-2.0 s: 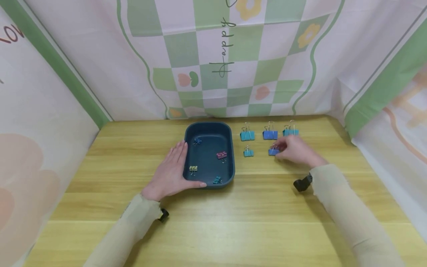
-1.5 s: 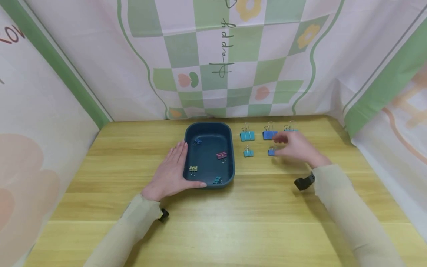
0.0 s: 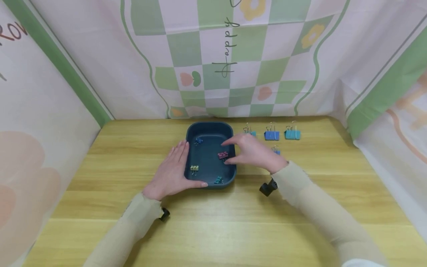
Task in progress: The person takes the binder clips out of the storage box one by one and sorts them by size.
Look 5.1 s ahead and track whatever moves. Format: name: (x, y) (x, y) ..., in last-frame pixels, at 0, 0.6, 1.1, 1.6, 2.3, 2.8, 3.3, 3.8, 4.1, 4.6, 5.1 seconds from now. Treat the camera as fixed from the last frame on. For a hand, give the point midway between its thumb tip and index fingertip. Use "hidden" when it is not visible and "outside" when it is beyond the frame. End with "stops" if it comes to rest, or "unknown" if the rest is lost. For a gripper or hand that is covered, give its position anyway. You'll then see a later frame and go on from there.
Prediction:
pink binder clip: (223, 155) (222, 154) (222, 156) (211, 166) (210, 165) (210, 166) (211, 167) (211, 161) (218, 153) (248, 135) (282, 123)
right hand: (233, 155) (232, 155) (228, 156) (218, 160) (218, 158) (217, 166) (219, 170) (219, 165) (226, 156) (256, 137) (290, 125)

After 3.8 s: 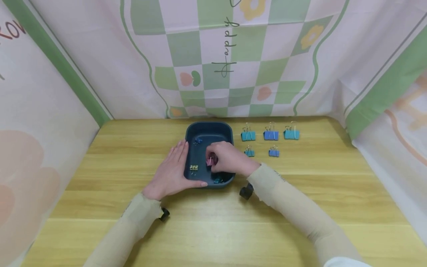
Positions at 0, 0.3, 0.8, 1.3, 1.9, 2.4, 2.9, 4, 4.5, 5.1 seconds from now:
pink binder clip: (210, 161) (217, 153) (247, 134) (281, 123) (297, 140) (295, 151) stops
small teal binder clip: (218, 180) (218, 180) (218, 180) (218, 180) (218, 180) (218, 180) (218, 180) (218, 180) (217, 180) (211, 172)
right hand: (219, 165) (225, 156) (255, 137) (289, 125) (302, 141) (303, 152) (300, 140) (230, 156) (224, 176) (218, 168)

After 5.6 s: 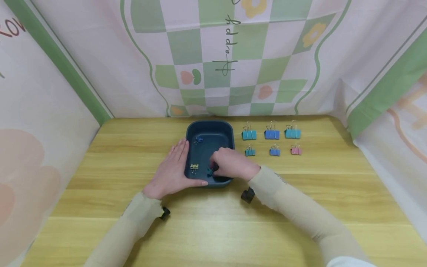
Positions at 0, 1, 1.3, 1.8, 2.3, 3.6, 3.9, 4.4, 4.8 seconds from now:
small teal binder clip: (211, 171) (207, 172) (210, 165) (222, 151) (250, 143) (254, 167) stops
right hand: (220, 172) (213, 174) (218, 166) (233, 153) (260, 145) (265, 162) (261, 149) (231, 154) (211, 165)

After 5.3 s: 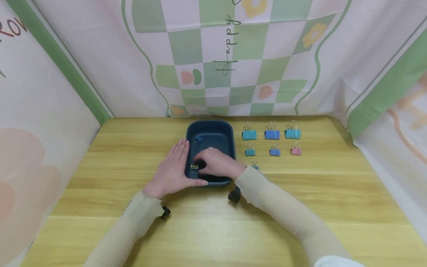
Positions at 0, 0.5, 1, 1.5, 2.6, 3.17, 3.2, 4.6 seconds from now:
yellow binder clip: (194, 168) (196, 169) (198, 168) (204, 149) (267, 141) (275, 165) (275, 165) (278, 167)
right hand: (203, 168) (204, 169) (206, 170) (213, 150) (277, 141) (285, 163) (285, 163) (280, 150)

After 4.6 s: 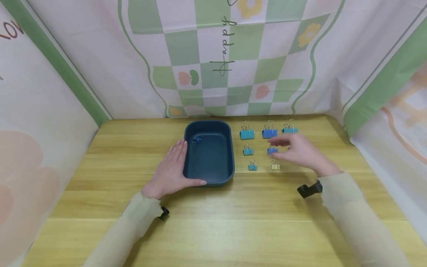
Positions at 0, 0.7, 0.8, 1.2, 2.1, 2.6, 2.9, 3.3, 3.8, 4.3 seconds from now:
small blue binder clip: (197, 139) (197, 139) (197, 139) (197, 139) (197, 140) (196, 139) (202, 132) (218, 123) (244, 124) (271, 137)
right hand: (277, 149) (229, 131) (223, 129) (204, 129) (204, 140) (207, 143) (211, 134) (224, 125) (250, 127) (279, 139)

